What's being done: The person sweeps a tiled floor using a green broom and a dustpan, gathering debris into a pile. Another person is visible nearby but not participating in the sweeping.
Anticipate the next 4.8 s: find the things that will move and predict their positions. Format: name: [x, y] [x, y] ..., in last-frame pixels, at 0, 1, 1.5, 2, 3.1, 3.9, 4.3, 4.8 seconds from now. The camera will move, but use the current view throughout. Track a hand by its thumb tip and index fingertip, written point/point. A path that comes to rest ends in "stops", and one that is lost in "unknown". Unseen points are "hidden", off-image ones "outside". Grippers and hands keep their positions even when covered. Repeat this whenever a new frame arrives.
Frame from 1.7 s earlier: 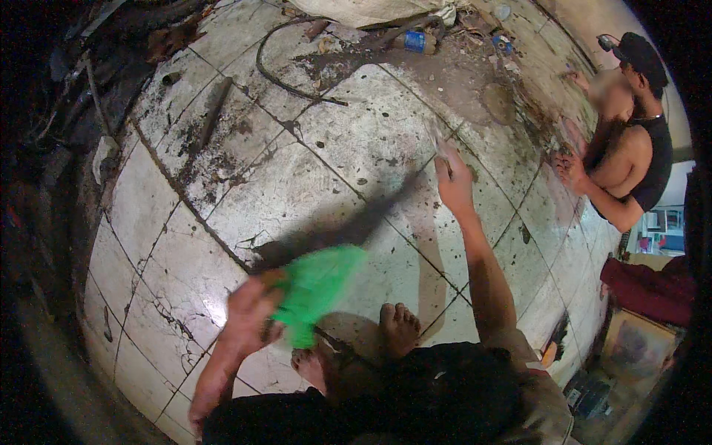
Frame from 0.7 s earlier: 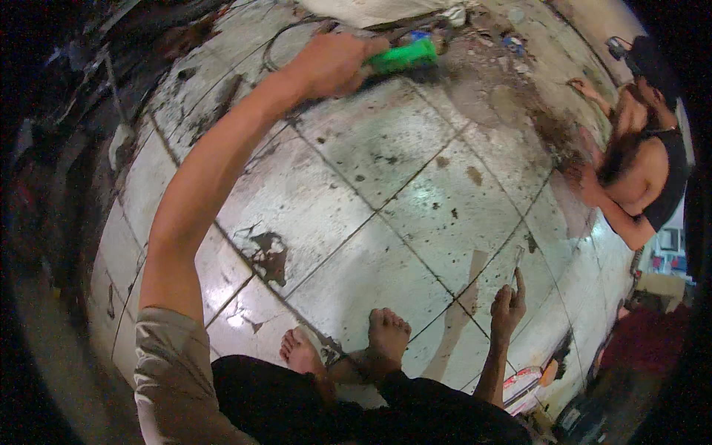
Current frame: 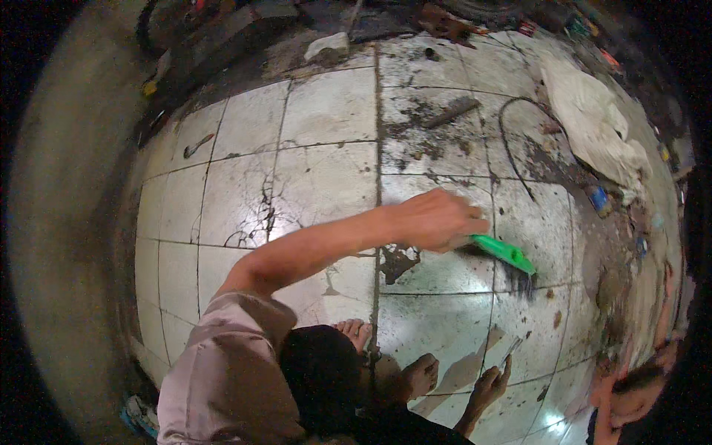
green broom head with black bristles: [501, 256] [399, 135] [185, 267] [175, 246] [273, 104] [302, 99] [431, 98] [371, 118]
metal putty scraper: [511, 352] [492, 297] [469, 255] [461, 243] [411, 255] [409, 268] [417, 269] [411, 226]
left hand: [460, 235]/[471, 225] [376, 177]/[375, 145] [186, 285]/[172, 274] [190, 253]/[182, 249] [289, 119]/[283, 104] [313, 127]/[308, 108] [413, 92]/[409, 72] [383, 130]/[376, 106]
right hand: [497, 367]/[509, 355] [481, 318]/[492, 302] [459, 280]/[466, 262] [456, 260]/[465, 239] [401, 282]/[416, 262] [400, 290]/[413, 274] [406, 287]/[418, 270] [403, 249]/[415, 233]

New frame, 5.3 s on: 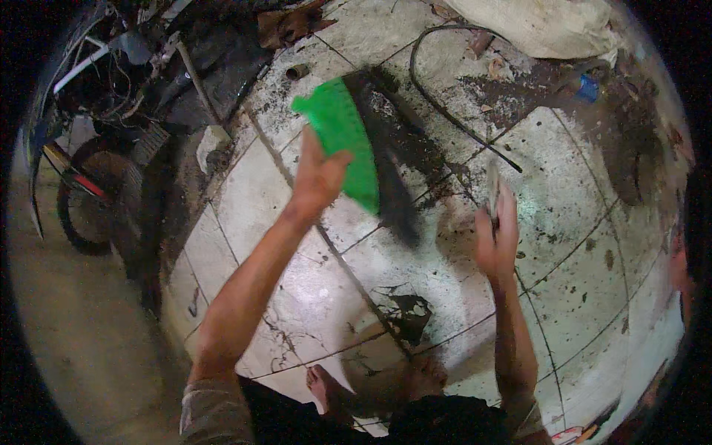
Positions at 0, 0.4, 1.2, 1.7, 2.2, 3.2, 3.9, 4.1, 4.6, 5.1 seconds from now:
green broom head with black bristles: [356, 141] [260, 202] [477, 79] [291, 201] [455, 155] [499, 89] [503, 138] [517, 156] [454, 228] [442, 271]
metal putty scraper: [493, 191] [397, 98] [548, 321] [549, 319] [536, 324] [529, 333] [537, 336] [542, 345] stops
dark wire brush: [378, 102] [382, 85] [530, 289] [534, 280] [520, 290] [515, 302] [526, 303] [533, 311] stops
left hand: [342, 154]/[318, 122] [260, 201]/[242, 177] [488, 83]/[446, 57] [296, 201]/[268, 181] [438, 170]/[414, 121] [467, 58]/[449, 32] [446, 124]/[474, 110] [459, 121]/[494, 106] [384, 216]/[420, 214] [389, 256]/[417, 259]
right hand: [477, 207]/[493, 178] [403, 114]/[417, 107] [525, 327]/[521, 327] [519, 320]/[517, 318] [510, 327]/[506, 327] [507, 337]/[508, 329] [518, 340]/[516, 332] stops

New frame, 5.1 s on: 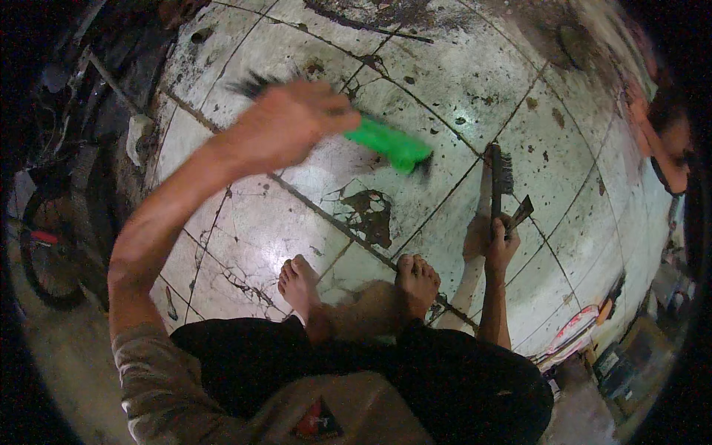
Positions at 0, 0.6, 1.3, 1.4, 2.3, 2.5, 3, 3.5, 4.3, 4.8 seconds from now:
green broom head with black bristles: [376, 138] [353, 132] [356, 260] [359, 239] [360, 168] [377, 171] [356, 28] outside [229, 169] [213, 176]
metal putty scraper: [520, 214] [521, 216] [489, 209] [490, 209] [511, 214] [510, 211] [513, 213] [495, 200] [462, 178] [450, 181]
dark wire brush: [498, 182] [502, 184] [459, 177] [460, 177] [486, 184] [485, 180] [490, 181] [467, 175] [425, 151] [426, 139]
left hand: [317, 141]/[346, 132] [282, 147]/[315, 133] [319, 235]/[339, 237] [320, 211]/[340, 211] [284, 161]/[309, 144] [339, 145]/[351, 134] [298, 28]/[323, 0] [265, 19]/outside [212, 188]/[210, 178] [200, 197]/[200, 189]
right hand: [498, 221]/[495, 216] [499, 221]/[497, 216] [470, 220]/[468, 214] [469, 218]/[467, 212] [485, 222]/[483, 218] [485, 218]/[484, 213] [489, 221]/[486, 216] [463, 214]/[471, 208] [476, 199]/[488, 183] [426, 168]/[439, 152]

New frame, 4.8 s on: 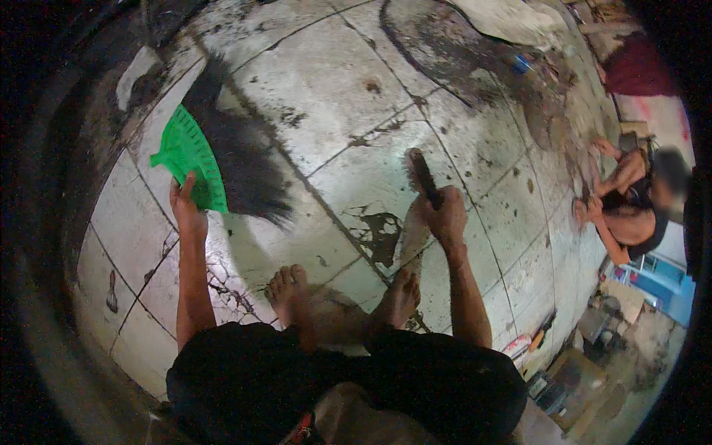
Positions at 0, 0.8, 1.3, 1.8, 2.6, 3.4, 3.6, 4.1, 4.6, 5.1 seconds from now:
green broom head with black bristles: [211, 154] [198, 167] stops
dark wire brush: [424, 177] [323, 145] [311, 96] [298, 123] [303, 108] [302, 112] [312, 87] [292, 137] [294, 125] [290, 146]
left hand: [190, 172]/[189, 164] [184, 190]/[184, 189] stops
right hand: [426, 202]/[439, 192] [329, 169]/[321, 140] [314, 128]/[306, 98] [308, 144]/[296, 115] [313, 139]/[299, 111] [314, 131]/[305, 103] [316, 122]/[306, 96] [314, 153]/[291, 130] [310, 156]/[294, 128] [299, 160]/[291, 129]

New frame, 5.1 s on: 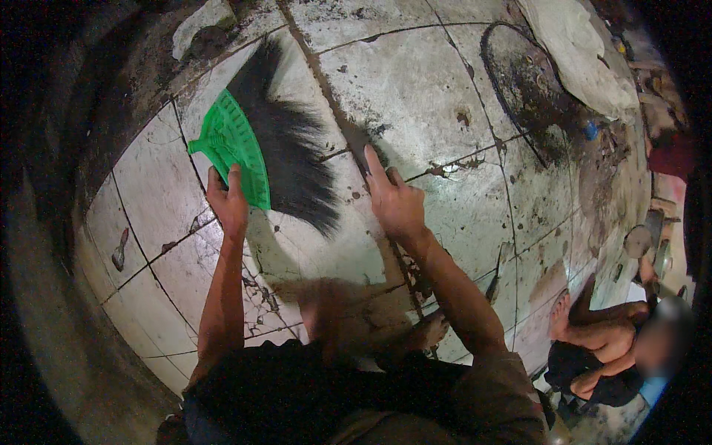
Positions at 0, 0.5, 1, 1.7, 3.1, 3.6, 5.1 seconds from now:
dark wire brush: [360, 149] [369, 112] [357, 136] [362, 124] [385, 97] [375, 124] [442, 122]
right hand: [371, 170]/[373, 136] [373, 152]/[380, 118] [366, 164]/[375, 129] [368, 155]/[376, 121] [377, 136]/[391, 102] [393, 148]/[397, 118] [444, 144]/[460, 117]

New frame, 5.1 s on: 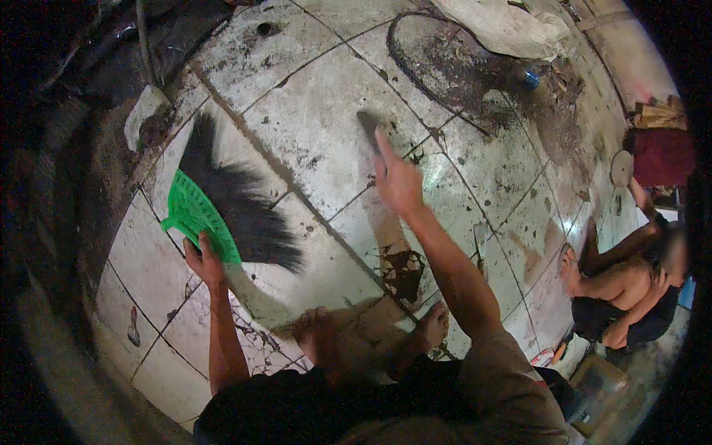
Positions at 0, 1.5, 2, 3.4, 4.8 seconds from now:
dark wire brush: [372, 132] [375, 139] [396, 116] [380, 135] [363, 146]
right hand: [381, 151]/[387, 121] [385, 162]/[389, 131] [394, 147]/[400, 117] [386, 166]/[387, 135] [382, 155]/[384, 126]

